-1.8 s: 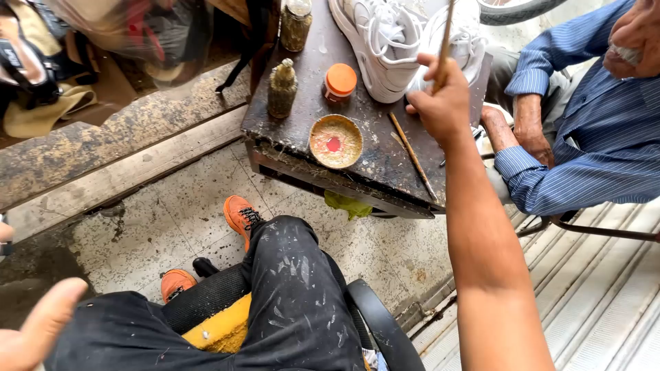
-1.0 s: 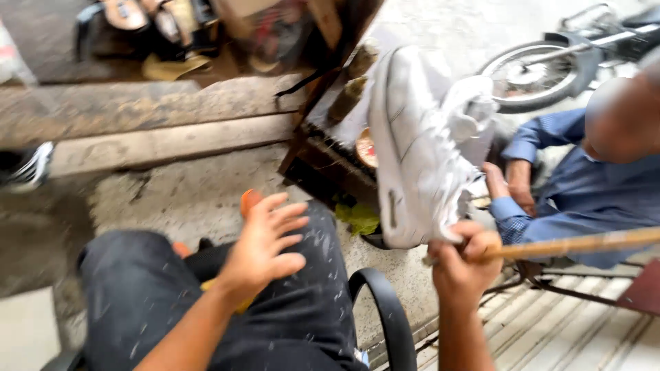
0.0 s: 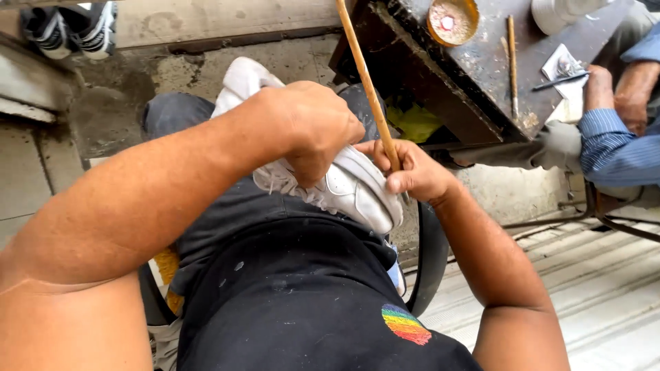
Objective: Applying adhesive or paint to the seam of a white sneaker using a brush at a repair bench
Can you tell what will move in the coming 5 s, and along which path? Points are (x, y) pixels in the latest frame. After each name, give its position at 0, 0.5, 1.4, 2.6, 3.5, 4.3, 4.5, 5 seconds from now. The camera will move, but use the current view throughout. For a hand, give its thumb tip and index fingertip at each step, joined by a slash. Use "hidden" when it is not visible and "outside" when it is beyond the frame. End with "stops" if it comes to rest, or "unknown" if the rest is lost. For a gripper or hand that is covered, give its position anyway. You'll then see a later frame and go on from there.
white sneaker with split sole seam: (315, 160) (322, 99) (336, 85) (343, 104) (346, 102) (350, 99) stops
long wooden-handled brush: (368, 88) (397, 93) (563, 140) outside (530, 85) (531, 100) (509, 107) (496, 120)
left hand: (303, 177)/(341, 152) (299, 148)/(224, 61) (335, 99)/(307, 70) (344, 99)/(317, 86) (345, 94)/(324, 81) (342, 98)/(328, 74) stops
right hand: (389, 184)/(391, 166) (363, 174)/(346, 146) (488, 124)/(484, 121) (481, 7)/outside (510, 37)/(502, 49) (472, 86)/(475, 79) (408, 105)/(423, 100) (386, 100)/(399, 97)

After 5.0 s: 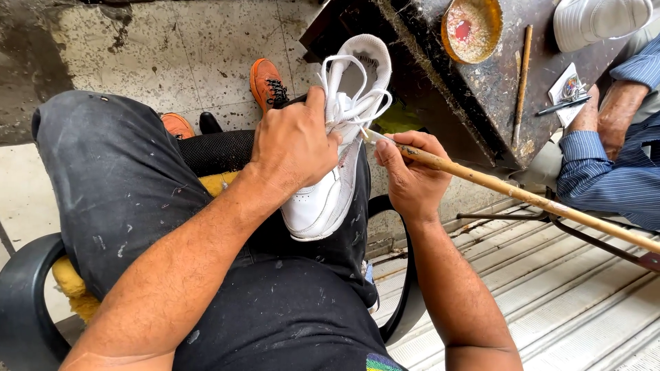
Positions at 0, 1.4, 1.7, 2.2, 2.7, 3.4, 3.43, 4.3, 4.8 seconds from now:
long wooden-handled brush: (513, 192) (513, 207) (516, 215) (514, 198) (522, 205) (510, 229) (509, 231) (547, 201) (642, 56)
left hand: (332, 135)/(314, 95) (332, 137)/(318, 100) (335, 140)/(321, 99) (337, 140)/(323, 99) (333, 139)/(317, 99) (335, 136)/(314, 98) (335, 136)/(315, 98) (335, 145)/(307, 113) (323, 145)/(293, 118)
right hand: (382, 141)/(397, 137) (380, 141)/(394, 143) (381, 137)/(394, 141) (372, 150)/(380, 154) (392, 137)/(404, 144) (383, 134)/(396, 138) (380, 135)/(393, 139) (417, 141)/(431, 142) (496, 33)/(502, 27)

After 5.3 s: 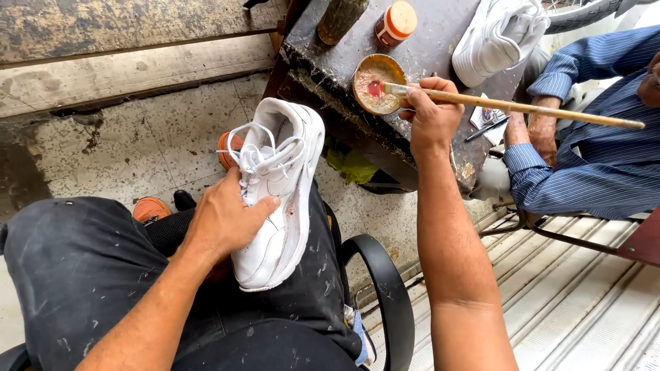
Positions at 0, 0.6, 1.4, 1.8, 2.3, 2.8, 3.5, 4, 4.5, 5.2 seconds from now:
white sneaker with split sole seam: (278, 193) (280, 190) (281, 181) (281, 182) (281, 184) (282, 183) (284, 185) (284, 185) (286, 185) (292, 189)
long wooden-handled brush: (510, 106) (489, 145) (425, 227) (430, 234) (440, 262) (430, 269) (426, 237) (412, 225) (411, 204) (440, 228)
left hand: (270, 200)/(249, 184) (273, 198)/(251, 179) (271, 192)/(252, 173) (272, 193)/(253, 175) (268, 195)/(250, 171) (270, 198)/(251, 172) (271, 203)/(254, 178) (271, 202)/(251, 186) (272, 199)/(253, 183) (284, 204)/(261, 172)
right hand: (410, 89)/(421, 85) (435, 90)/(435, 102) (306, 213)/(310, 209) (311, 200)/(313, 199) (317, 189)/(315, 191) (300, 219)/(301, 225) (306, 210)/(308, 212) (300, 227)/(302, 229) (304, 229)/(309, 225) (314, 205)/(323, 209)

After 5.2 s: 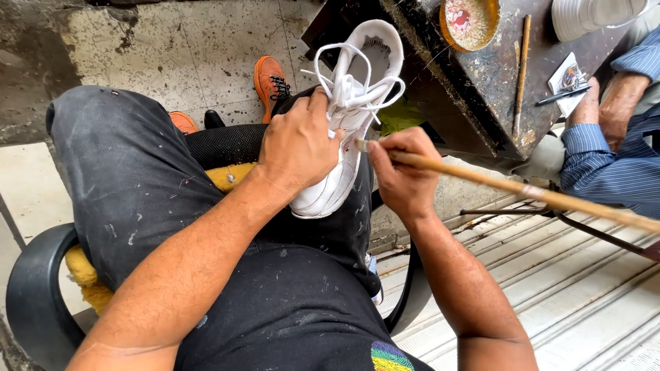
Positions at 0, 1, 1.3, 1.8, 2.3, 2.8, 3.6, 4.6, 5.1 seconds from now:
white sneaker with split sole seam: (351, 118) (350, 118) (350, 118) (353, 120) (342, 122) (346, 97) (349, 88) (348, 97) (350, 97)
long wooden-handled brush: (510, 185) (523, 215) (516, 206) (513, 174) (634, 105) (638, 33) (550, 134) (481, 171) (484, 151)
left hand: (339, 133)/(321, 94) (339, 130)/(322, 89) (338, 130)/(321, 91) (339, 133)/(327, 92) (346, 171)/(304, 102) (333, 131)/(309, 74) (335, 124)/(317, 76) (328, 128)/(313, 81) (334, 129)/(316, 79)
right hand: (372, 140)/(382, 145) (399, 117)/(407, 120) (379, 132)/(383, 138) (376, 144)/(380, 149) (506, 55)/(518, 50) (493, 21)/(499, 15) (541, 98)/(515, 97) (357, 153)/(368, 151) (359, 146)/(370, 142)

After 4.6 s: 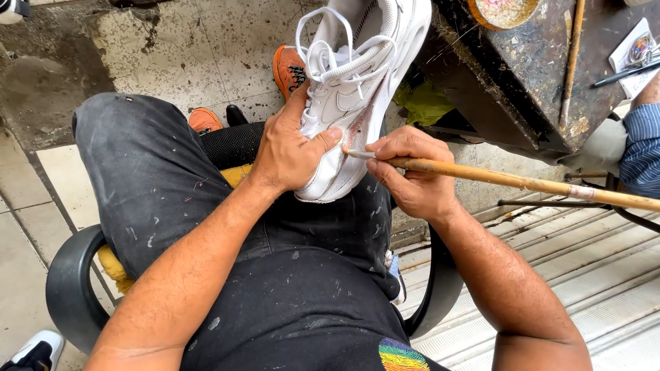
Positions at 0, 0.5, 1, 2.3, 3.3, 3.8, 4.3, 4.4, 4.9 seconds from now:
white sneaker with split sole seam: (356, 95) (357, 96) (365, 100) (370, 102) (374, 104) (361, 101) (205, 57) (234, 65) (342, 82)
long wooden-handled brush: (505, 179) (511, 155) (530, 159) (525, 215) (521, 186) outside outside outside (646, 34)
left hand: (334, 130)/(317, 80) (339, 131)/(320, 78) (353, 159)/(334, 91) (338, 141)/(336, 92) (336, 146)/(337, 97) (333, 142)/(324, 97) (217, 114)/(190, 84) (241, 121)/(220, 77) (318, 128)/(299, 91)
right hand: (364, 159)/(375, 157) (368, 149)/(379, 144) (380, 152)/(392, 146) (378, 149)/(382, 155) (369, 175)/(370, 180) (603, 50)/(608, 58) outside outside outside/(581, 12)

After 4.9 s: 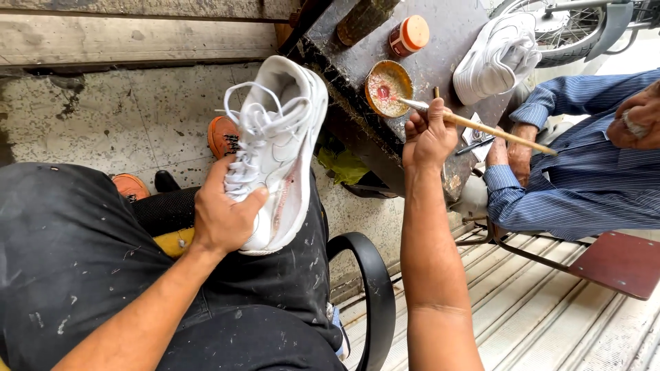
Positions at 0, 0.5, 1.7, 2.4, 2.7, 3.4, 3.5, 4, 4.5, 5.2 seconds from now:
white sneaker with split sole seam: (278, 155) (289, 161) (291, 166) (297, 165) stops
long wooden-handled brush: (474, 126) (455, 149) (406, 248) (415, 228) (416, 240) (417, 275) (416, 287) (397, 242) (410, 249) (418, 242)
left hand: (259, 192)/(241, 161) (269, 191)/(252, 160) (270, 196)/(255, 161) (273, 199)/(258, 164) (274, 198)/(261, 163) (274, 201)/(261, 164) stops
right hand: (441, 101)/(437, 110) (416, 116)/(421, 121) (299, 232)/(310, 233) (310, 211)/(325, 210) (305, 216)/(320, 218) (297, 231)/(306, 237) (295, 234)/(301, 243) (292, 244)/(302, 243) (299, 224)/(312, 223) (303, 215)/(313, 220)

